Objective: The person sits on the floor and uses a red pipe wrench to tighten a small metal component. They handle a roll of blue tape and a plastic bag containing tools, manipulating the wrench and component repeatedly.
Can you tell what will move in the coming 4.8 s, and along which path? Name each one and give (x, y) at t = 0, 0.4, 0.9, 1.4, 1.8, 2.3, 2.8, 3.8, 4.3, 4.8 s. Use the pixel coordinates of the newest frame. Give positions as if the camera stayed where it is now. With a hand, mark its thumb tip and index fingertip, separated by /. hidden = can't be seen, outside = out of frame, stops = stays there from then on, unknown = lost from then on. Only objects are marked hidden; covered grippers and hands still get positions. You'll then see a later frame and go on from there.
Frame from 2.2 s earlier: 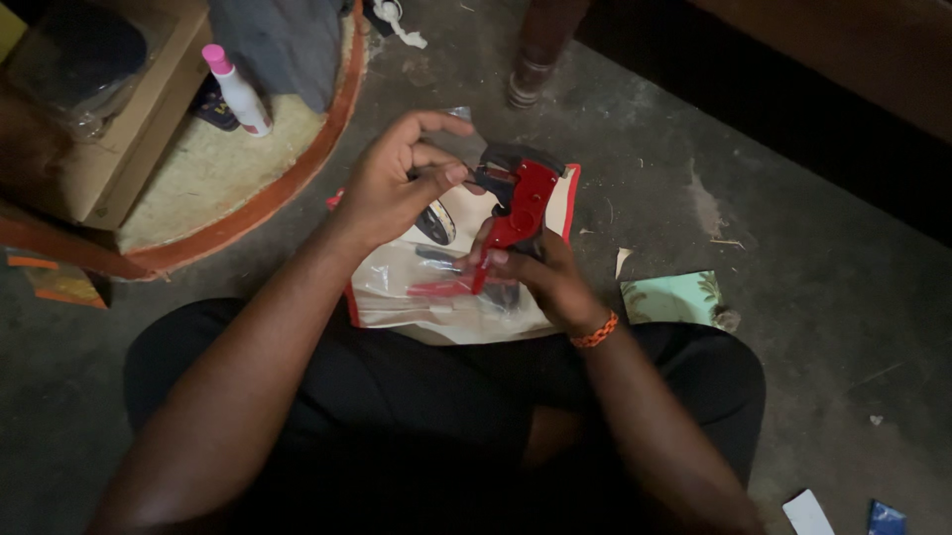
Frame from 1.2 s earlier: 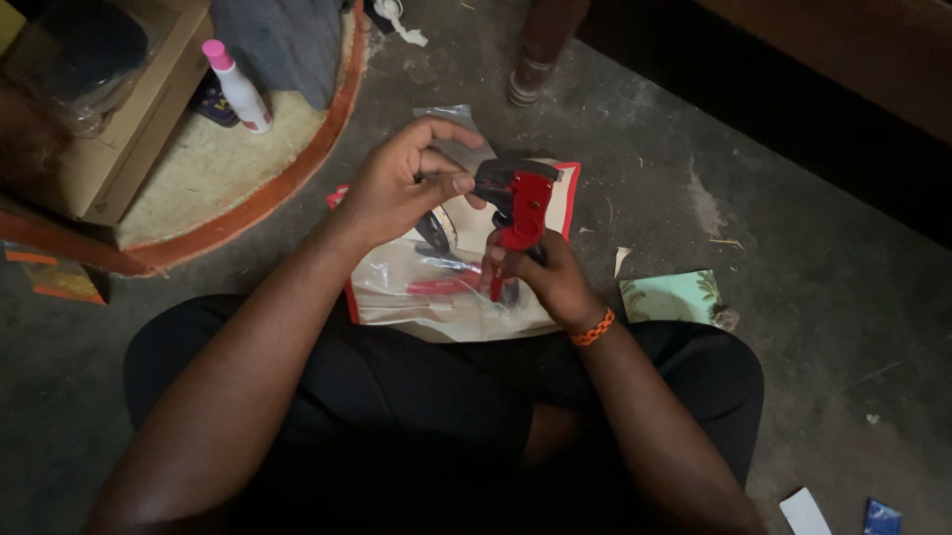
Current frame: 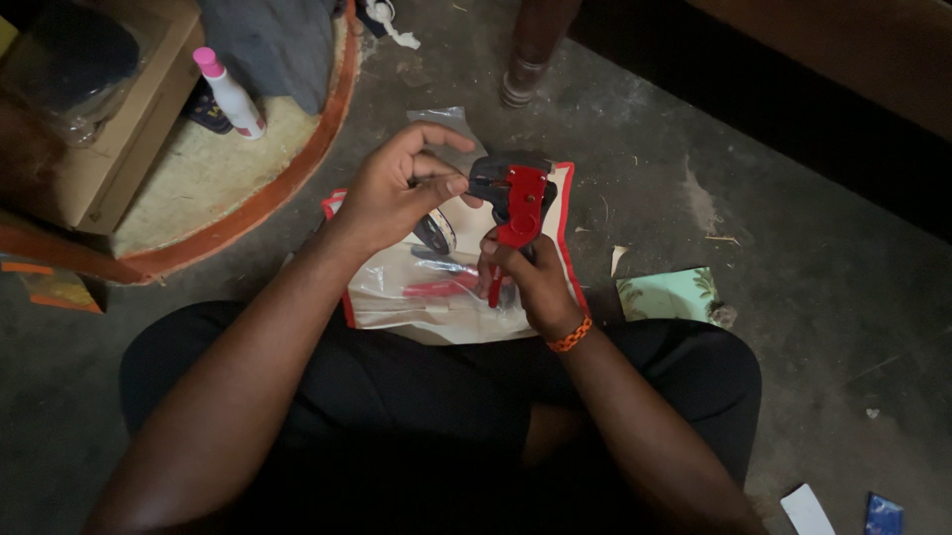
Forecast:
red and black wire stripper: (522, 199) (524, 199) (526, 202) (534, 197) (566, 191) (575, 190) (553, 194) (520, 203) stops
dark blue wire spool with loose lead: (433, 233) (435, 235) (437, 237) (443, 224) (438, 220) (421, 214) (421, 217) (429, 220) (434, 221) (434, 228)
left hand: (463, 179)/(466, 146) (464, 180)/(468, 146) (466, 180)/(468, 137) (472, 177)/(475, 129) (458, 167)/(461, 116) (446, 156)/(439, 114) (445, 154)/(440, 117) (449, 153)/(436, 116) (456, 160)/(448, 127) (462, 161)/(454, 133)
right hand: (490, 245)/(485, 251) (491, 247)/(488, 257) (492, 248)/(487, 257) (501, 246)/(494, 253) (532, 233)/(516, 239) (532, 224)/(513, 235) (511, 232)/(491, 230) (490, 249)/(478, 236) (485, 250)/(475, 242) (485, 250)/(473, 249)

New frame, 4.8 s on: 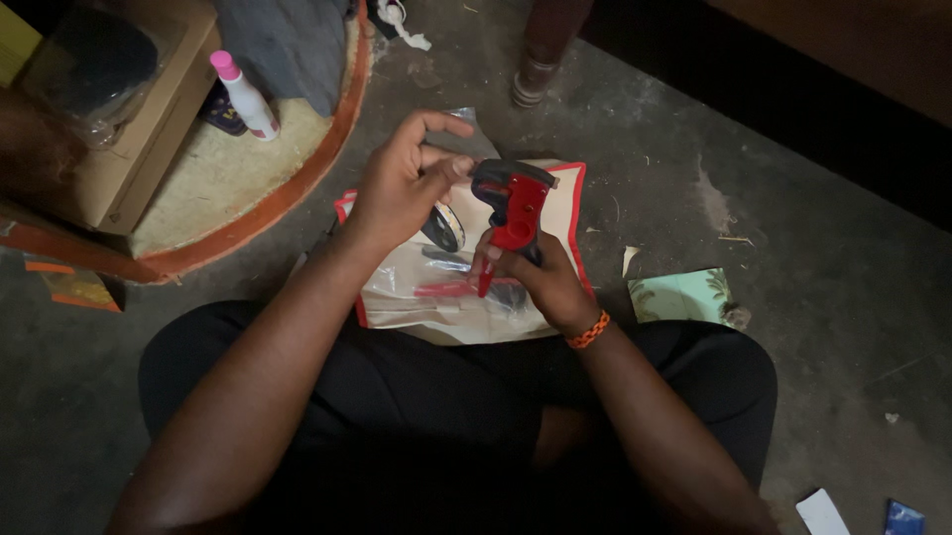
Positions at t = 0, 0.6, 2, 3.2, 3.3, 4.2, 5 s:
left hand: (469, 161)/(462, 133) (459, 162)/(463, 135) (458, 167)/(464, 168) (463, 170)/(468, 175) stops

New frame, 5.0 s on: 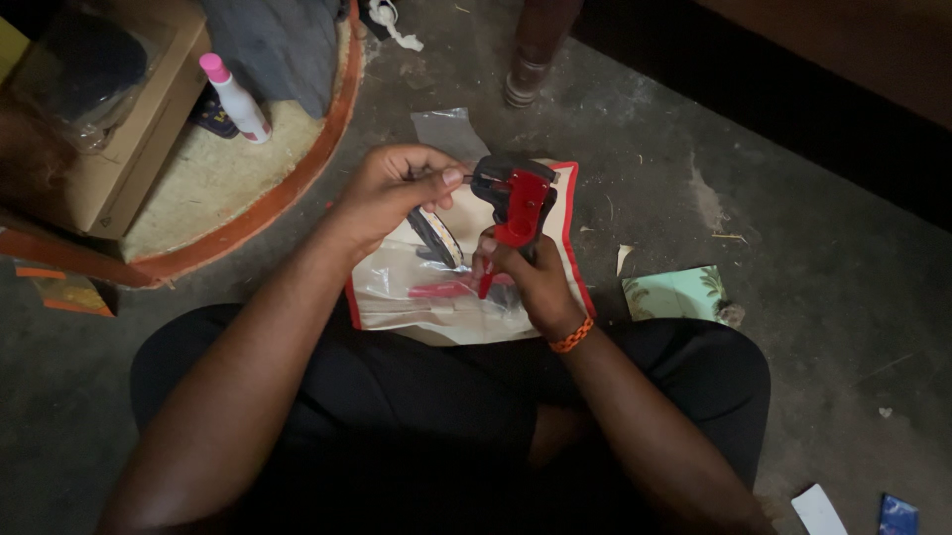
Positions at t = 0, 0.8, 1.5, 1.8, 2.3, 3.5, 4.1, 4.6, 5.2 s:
red and black wire stripper: (522, 204) (526, 204) (546, 197) (565, 183) (577, 176) (568, 177) (574, 167) (580, 175) (558, 214)
dark blue wire spool with loose lead: (434, 236) (429, 239) (426, 259) (422, 238) (462, 245) (449, 222) (438, 218) (482, 265) (497, 271)
left hand: (456, 176)/(464, 179) (453, 178)/(467, 181) (452, 206)/(482, 172) (446, 187)/(463, 162) (476, 191)/(492, 193) (460, 168)/(465, 159) (455, 165)/(458, 158) (504, 227)/(508, 218) (517, 243)/(519, 235)
right hand: (490, 243)/(480, 249) (496, 246)/(489, 256) (515, 238)/(507, 247) (527, 231)/(512, 211) (520, 226)/(525, 202) (532, 220)/(524, 204) (534, 218)/(525, 206) (517, 231)/(527, 206) (527, 231)/(535, 202)

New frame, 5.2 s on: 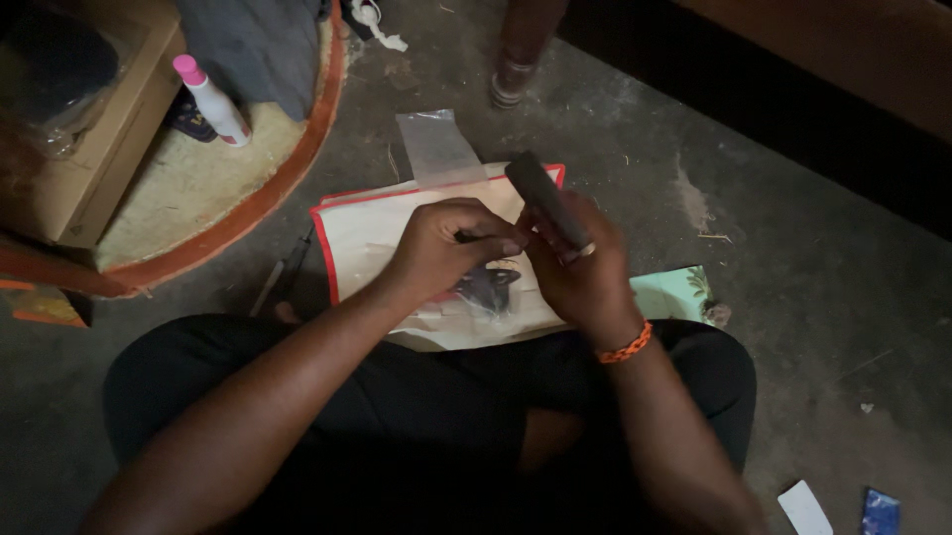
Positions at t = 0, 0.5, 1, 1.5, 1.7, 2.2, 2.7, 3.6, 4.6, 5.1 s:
red and black wire stripper: (553, 220) (591, 178) (588, 176) (529, 231) (519, 232) (511, 234) (500, 243) (496, 243) stops
dark blue wire spool with loose lead: (491, 278) (488, 268) (470, 260) (379, 261) (398, 253) (401, 257) (406, 268) (391, 271) stops
left hand: (511, 249)/(513, 241) (510, 233)/(514, 223) (487, 227)/(492, 224) (410, 205)/(419, 206) (418, 202)/(424, 210) (425, 205)/(431, 216) (432, 214)/(439, 220) (427, 227)/(437, 226) (427, 223)/(435, 223) (427, 233)/(430, 233)
right hand: (522, 238)/(530, 208) (534, 218)/(554, 193) (525, 223)/(538, 210) (503, 274)/(495, 260) (494, 276)/(484, 263) (492, 281)/(482, 266) (484, 288)/(474, 277) (484, 292)/(472, 279) stops

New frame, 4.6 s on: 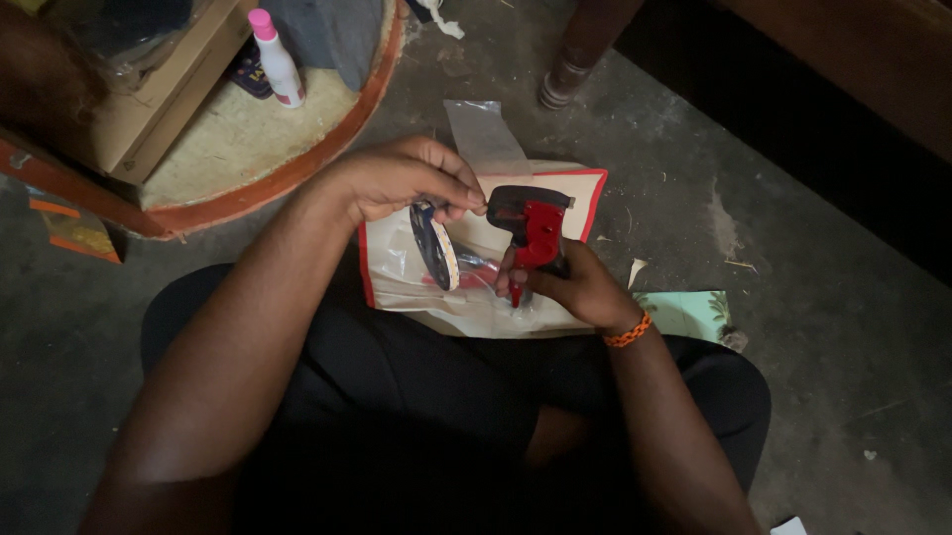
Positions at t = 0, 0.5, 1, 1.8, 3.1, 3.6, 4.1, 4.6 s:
right hand: (517, 278)/(506, 268) (518, 280)/(504, 265) (517, 281)/(506, 269) (501, 276)/(499, 270) (494, 267)/(490, 265) (505, 268)/(501, 264) stops

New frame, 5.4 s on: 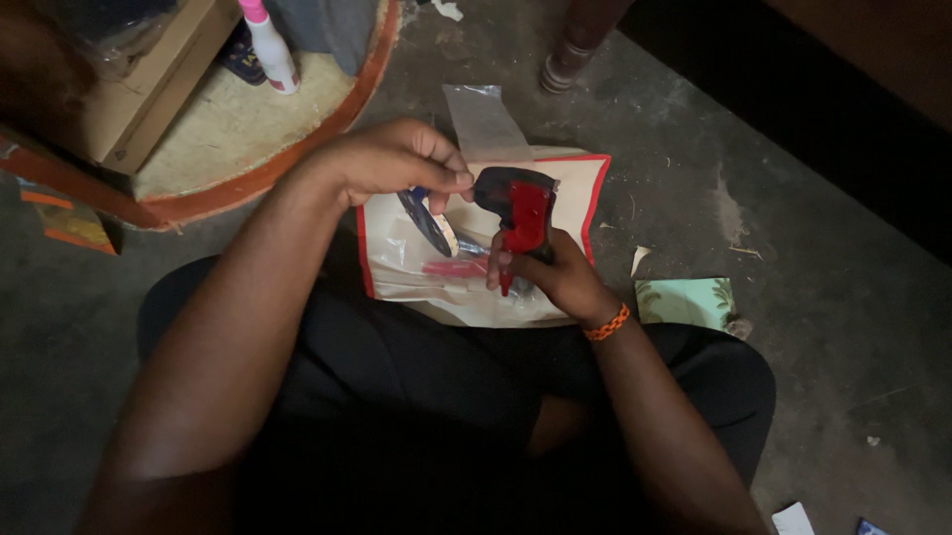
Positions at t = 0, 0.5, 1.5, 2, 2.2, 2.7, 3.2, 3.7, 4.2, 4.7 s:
red and black wire stripper: (524, 211) (522, 210) (537, 205) (529, 209) (523, 214) (530, 212) (535, 211) (545, 206) (578, 185) (614, 174)
dark blue wire spool with loose lead: (428, 221) (427, 221) (428, 222) (424, 221) (419, 224) (424, 226) (431, 222) (426, 222) (427, 221) (481, 244)
left hand: (467, 184)/(468, 195) (465, 184)/(465, 193) (467, 177)/(477, 187) (463, 185)/(471, 192) (457, 192)/(466, 196) (460, 189)/(470, 202) (467, 185)/(476, 198) (465, 187)/(485, 195) (478, 174)/(481, 185) (520, 210)/(516, 206)
right hand: (501, 255)/(494, 253) (504, 258)/(502, 262) (509, 254)/(504, 255) (503, 257)/(497, 256) (504, 260)/(498, 261) (502, 255)/(505, 267) (505, 253)/(507, 262) (511, 250)/(508, 250) (535, 226)/(528, 207) (534, 208)/(543, 201)

